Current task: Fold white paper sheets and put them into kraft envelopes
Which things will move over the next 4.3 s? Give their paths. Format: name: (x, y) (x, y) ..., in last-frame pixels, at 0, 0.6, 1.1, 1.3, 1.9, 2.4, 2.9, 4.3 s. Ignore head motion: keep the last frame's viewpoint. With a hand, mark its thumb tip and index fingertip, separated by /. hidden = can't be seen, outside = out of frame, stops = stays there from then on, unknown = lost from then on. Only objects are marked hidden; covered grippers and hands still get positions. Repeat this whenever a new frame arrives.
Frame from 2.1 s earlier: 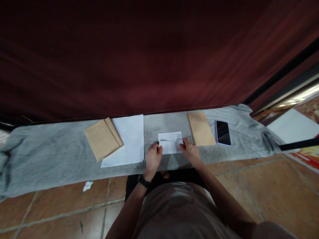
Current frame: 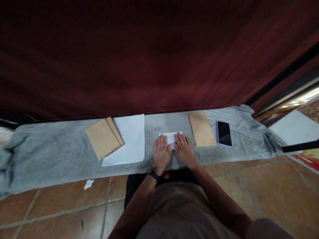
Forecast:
left hand: (169, 146)/(165, 136) (169, 146)/(165, 136) (175, 147)/(173, 138) (175, 146)/(173, 137) (174, 145)/(172, 136) (172, 143)/(166, 134) (169, 142)/(167, 134) (175, 147)/(174, 138)
right hand: (175, 145)/(175, 136) (173, 148)/(172, 139) (176, 147)/(173, 137) (178, 146)/(175, 137) (178, 146)/(177, 139) (179, 142)/(178, 134) (174, 145)/(173, 137) (178, 152)/(176, 144)

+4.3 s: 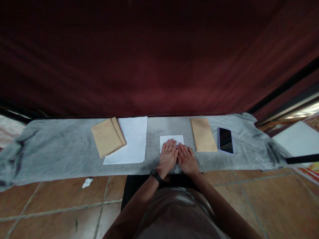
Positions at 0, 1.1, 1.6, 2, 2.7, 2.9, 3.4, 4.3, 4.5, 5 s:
folded white paper sheet: (172, 143) (173, 144) (172, 144) (173, 144) (173, 144) (173, 144) (173, 144) (174, 149) stops
left hand: (176, 151)/(175, 142) (175, 146)/(172, 136) (176, 146)/(172, 136) (176, 146)/(172, 136) (174, 143)/(171, 135) (173, 142)/(171, 136) (170, 141)/(169, 136) (166, 159)/(171, 154) (169, 159)/(172, 153) (177, 154)/(175, 143)

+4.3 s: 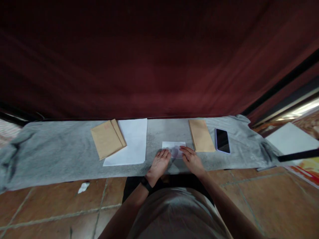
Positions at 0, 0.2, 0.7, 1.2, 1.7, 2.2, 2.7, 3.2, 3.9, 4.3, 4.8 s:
left hand: (166, 159)/(171, 155) (169, 159)/(171, 154) (177, 154)/(174, 144) (175, 153)/(174, 143) (172, 153)/(168, 143) (175, 159)/(174, 148) (174, 161)/(174, 150) (170, 154)/(167, 144) (177, 159)/(178, 149) (171, 154)/(169, 144) (168, 152)/(167, 143)
right hand: (183, 156)/(178, 150) (178, 153)/(177, 144) (179, 154)/(177, 144) (177, 156)/(175, 147) (179, 154)/(180, 144) (179, 154)/(180, 144) (178, 161)/(176, 151) (179, 163)/(181, 151) (177, 155)/(175, 146) (179, 152)/(178, 144) (181, 144)/(178, 142)

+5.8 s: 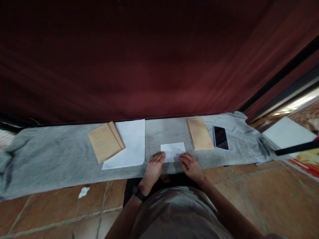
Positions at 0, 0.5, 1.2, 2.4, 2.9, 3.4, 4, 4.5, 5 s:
folded white paper sheet: (173, 152) (173, 151) (172, 152) (174, 152) (173, 152) (173, 151) (173, 152) (174, 152) (169, 147)
left hand: (159, 162)/(166, 156) (173, 157)/(172, 147) (170, 156)/(168, 146) (178, 171)/(176, 157) (174, 169)/(169, 155) (177, 156)/(175, 147) (168, 155)/(165, 145) (167, 154)/(162, 144) (161, 150)/(162, 150)
right hand: (182, 162)/(177, 160) (178, 155)/(175, 147) (175, 157)/(174, 148) (174, 159)/(173, 149) (178, 156)/(178, 146) (179, 156)/(178, 146) (179, 147)/(177, 142) (179, 145)/(177, 145) (179, 145)/(179, 145)

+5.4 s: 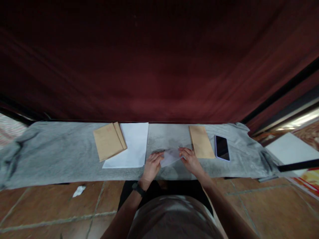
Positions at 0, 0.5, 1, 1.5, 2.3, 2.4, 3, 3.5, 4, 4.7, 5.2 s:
folded white paper sheet: (171, 157) (169, 151) (170, 155) (169, 155) (169, 157) (169, 157) (169, 156) (169, 155) (172, 154) (171, 157) (170, 157)
left hand: (157, 163)/(165, 160) (162, 154)/(162, 152) (162, 156)/(158, 147) (172, 171)/(170, 158) (168, 185)/(166, 165) (168, 185)/(166, 165) (167, 167)/(174, 158) (160, 164)/(165, 161) (162, 153)/(160, 149) (165, 158)/(165, 151) (168, 161)/(163, 151)
right hand: (184, 158)/(179, 158) (186, 149)/(185, 141) (172, 166)/(169, 157) (172, 168)/(169, 158) (176, 166)/(176, 154) (173, 165)/(172, 154) (171, 164)/(172, 154) (176, 162)/(172, 156) (181, 147)/(181, 150) (172, 161)/(170, 152) (176, 160)/(178, 150)

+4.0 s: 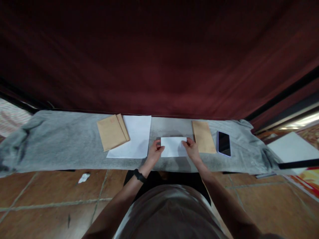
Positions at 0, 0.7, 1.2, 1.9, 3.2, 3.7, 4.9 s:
left hand: (164, 146)/(162, 142) (167, 151)/(167, 144) (169, 154)/(165, 144) (164, 145)/(167, 143) (167, 159)/(170, 150) (167, 155)/(164, 145) (171, 170)/(170, 155)
right hand: (183, 141)/(183, 144) (173, 154)/(172, 145) (178, 153)/(180, 144) (179, 153)/(182, 144) (173, 155)/(171, 147) (178, 153)/(180, 144) (173, 155)/(173, 146)

